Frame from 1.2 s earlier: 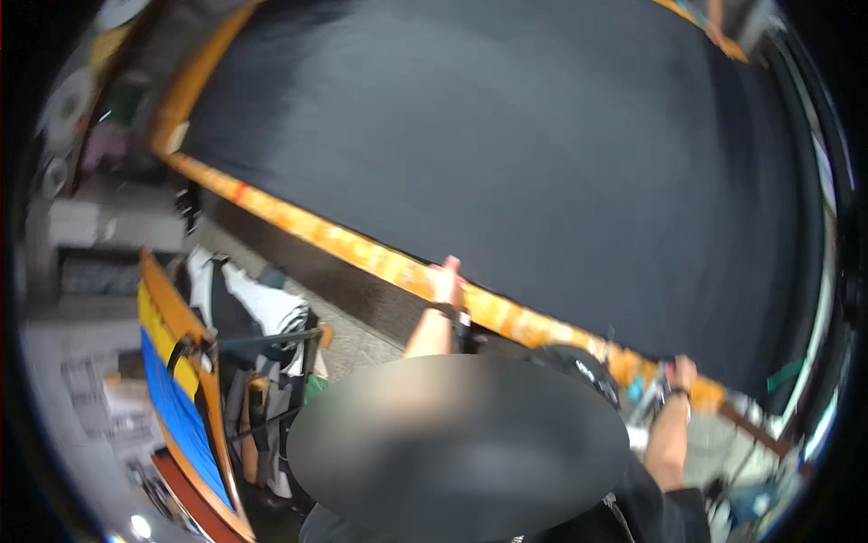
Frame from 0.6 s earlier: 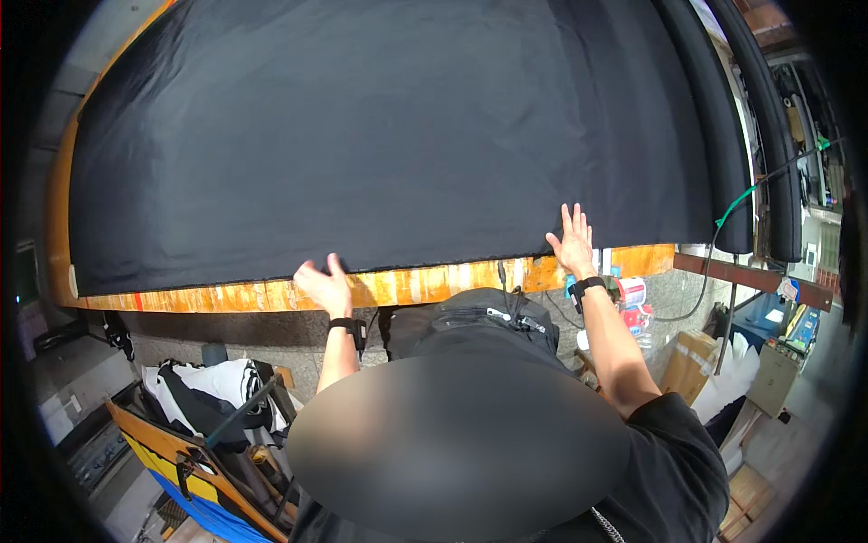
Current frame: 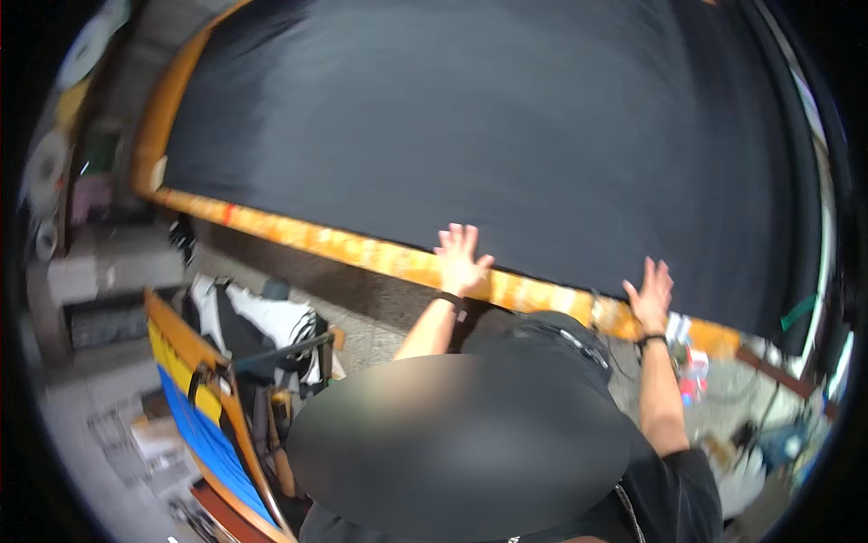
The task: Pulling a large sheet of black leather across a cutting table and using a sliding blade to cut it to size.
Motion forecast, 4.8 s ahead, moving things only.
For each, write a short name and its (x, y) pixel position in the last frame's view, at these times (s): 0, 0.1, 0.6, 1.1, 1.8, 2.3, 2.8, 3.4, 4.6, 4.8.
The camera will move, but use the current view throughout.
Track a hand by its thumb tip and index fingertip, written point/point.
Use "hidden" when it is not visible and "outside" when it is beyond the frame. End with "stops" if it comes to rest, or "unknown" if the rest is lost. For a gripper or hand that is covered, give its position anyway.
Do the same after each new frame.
red and white sliding fabric cutter: (689, 376) (689, 376) (689, 376) (689, 376) (689, 384) (703, 393) (699, 388) (696, 385) (752, 376) (782, 347)
left hand: (489, 257)/(467, 228) (457, 243)/(441, 221) (336, 205)/(307, 202) (333, 202)/(308, 200) (448, 267)/(416, 250) (492, 288)/(460, 273) (497, 290)/(468, 273) (498, 288)/(473, 272) (490, 288)/(464, 275) (490, 287)/(462, 273)
right hand: (629, 286)/(651, 260) (628, 287)/(650, 264) (573, 269)/(611, 260) (573, 367)/(595, 369) (657, 413)/(649, 429) (655, 418)/(638, 438) (659, 414)/(639, 433) (657, 414)/(637, 422) (673, 383)/(653, 409) (694, 343)/(676, 369)

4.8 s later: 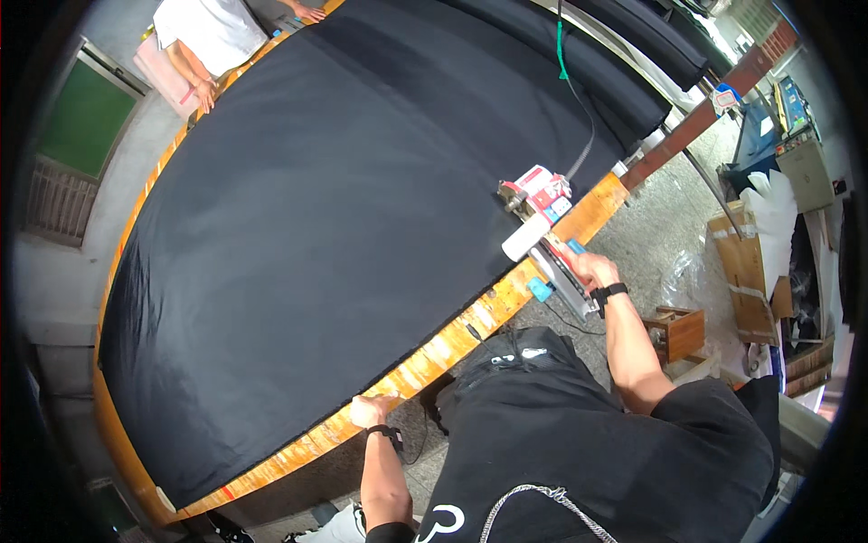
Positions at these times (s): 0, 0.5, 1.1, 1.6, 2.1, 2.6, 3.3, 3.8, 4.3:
red and white sliding fabric cutter: (537, 201) (457, 122) outside outside outside outside outside outside (625, 227)
right hand: (564, 246)/(583, 273) (510, 156)/(511, 174) (505, 310)/(514, 304) (501, 321)/(513, 311) (500, 318)/(514, 309) (501, 316)/(517, 308) (499, 224)/(482, 225) (500, 192)/(481, 201) (548, 243)/(538, 244)

